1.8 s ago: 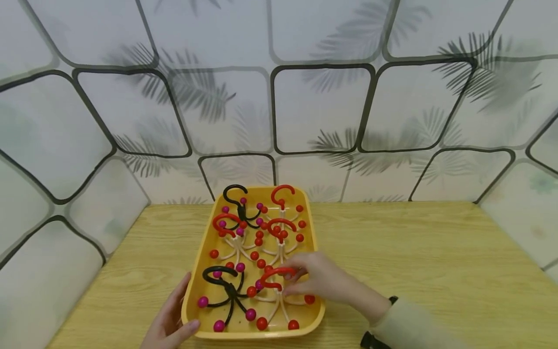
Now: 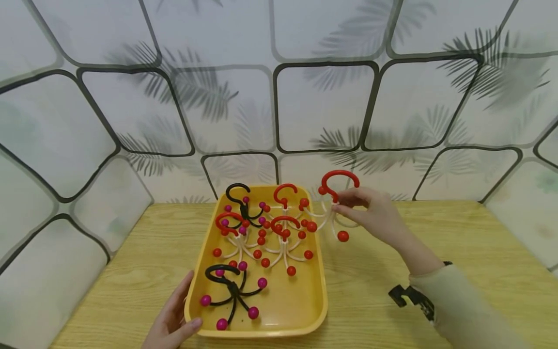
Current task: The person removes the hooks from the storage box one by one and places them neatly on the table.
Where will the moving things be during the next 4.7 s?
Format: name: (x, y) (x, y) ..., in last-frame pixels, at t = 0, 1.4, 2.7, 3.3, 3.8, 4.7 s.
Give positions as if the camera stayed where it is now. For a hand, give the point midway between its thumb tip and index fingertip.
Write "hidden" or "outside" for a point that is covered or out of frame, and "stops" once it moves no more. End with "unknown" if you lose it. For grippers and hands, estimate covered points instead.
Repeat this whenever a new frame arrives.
white multi-prong hook with red top: (284, 245) (284, 245) (284, 245) (284, 245) (284, 247) (295, 227)
right hand: (334, 206) (330, 199) (318, 214) (284, 242) (282, 244) (299, 223)

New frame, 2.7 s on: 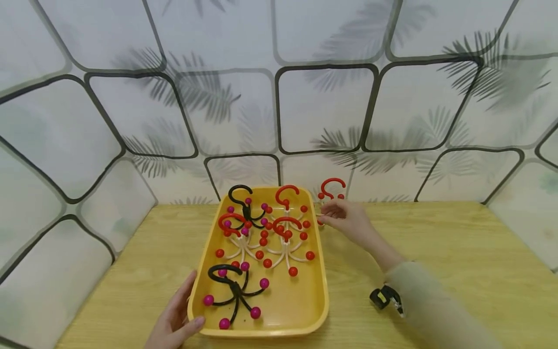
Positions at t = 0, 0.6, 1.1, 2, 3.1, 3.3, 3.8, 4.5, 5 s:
white multi-prong hook with red top: (286, 246) (285, 246) (286, 247) (297, 228) (381, 198) (384, 199) (383, 203) stops
right hand: (319, 215) (285, 243) (284, 245) (300, 223) (382, 196) (385, 197) (385, 199) (383, 202) (390, 191)

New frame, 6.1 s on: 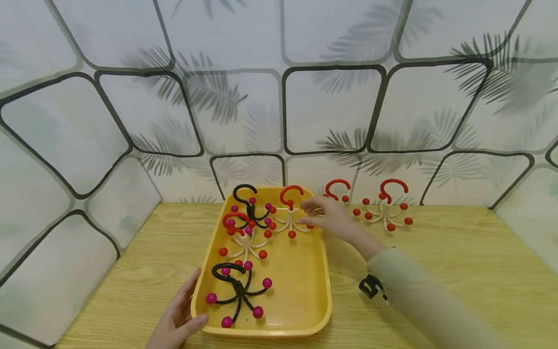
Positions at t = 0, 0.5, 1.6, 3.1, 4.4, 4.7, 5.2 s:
white multi-prong hook with red top: (291, 213) (290, 214) (291, 215) (390, 203) (444, 205) (440, 208) (438, 211)
right hand: (299, 213) (291, 211) (289, 213) (389, 200) (446, 200) (441, 204) (439, 207)

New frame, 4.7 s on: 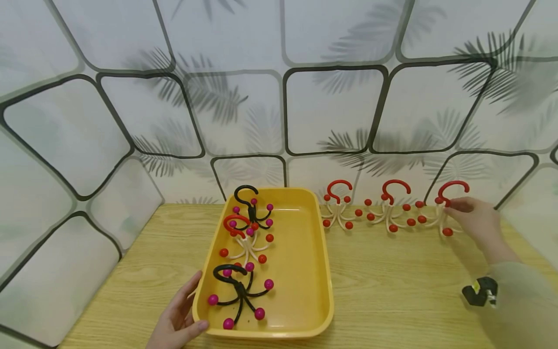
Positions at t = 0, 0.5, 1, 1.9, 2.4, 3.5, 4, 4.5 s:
right hand: (445, 205) (443, 207) (442, 207) (386, 217) (309, 244) (240, 284) (244, 294) (245, 287)

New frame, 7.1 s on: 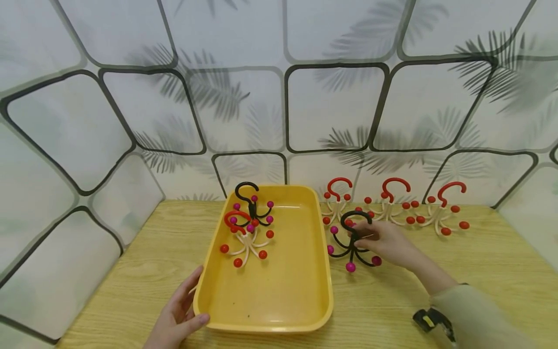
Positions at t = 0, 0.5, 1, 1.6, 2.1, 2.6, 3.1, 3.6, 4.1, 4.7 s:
white multi-prong hook with red top: (247, 238) (247, 238) (247, 238) (247, 238) (247, 238) (247, 238) (247, 238) (246, 238) (248, 243) (254, 264)
right hand: (352, 238) (348, 240) (349, 240) (357, 222) (339, 204) (276, 220) (254, 227) (251, 235) (251, 244) (254, 261)

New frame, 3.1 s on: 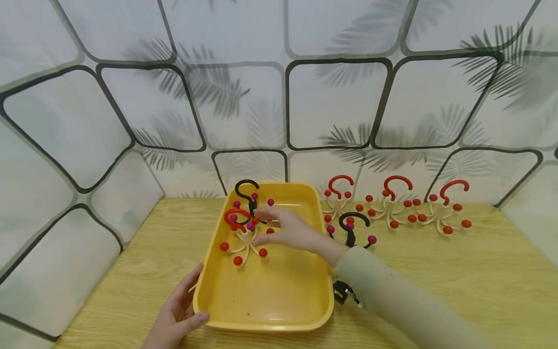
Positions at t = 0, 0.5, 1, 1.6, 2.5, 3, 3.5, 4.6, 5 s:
white multi-prong hook with red top: (246, 237) (246, 237) (248, 242) (254, 263) (286, 264) (325, 262) (373, 264) (418, 247) (410, 247)
right hand: (254, 225) (251, 233) (251, 243) (254, 260) (288, 258) (326, 257) (372, 257) (418, 243) (412, 241)

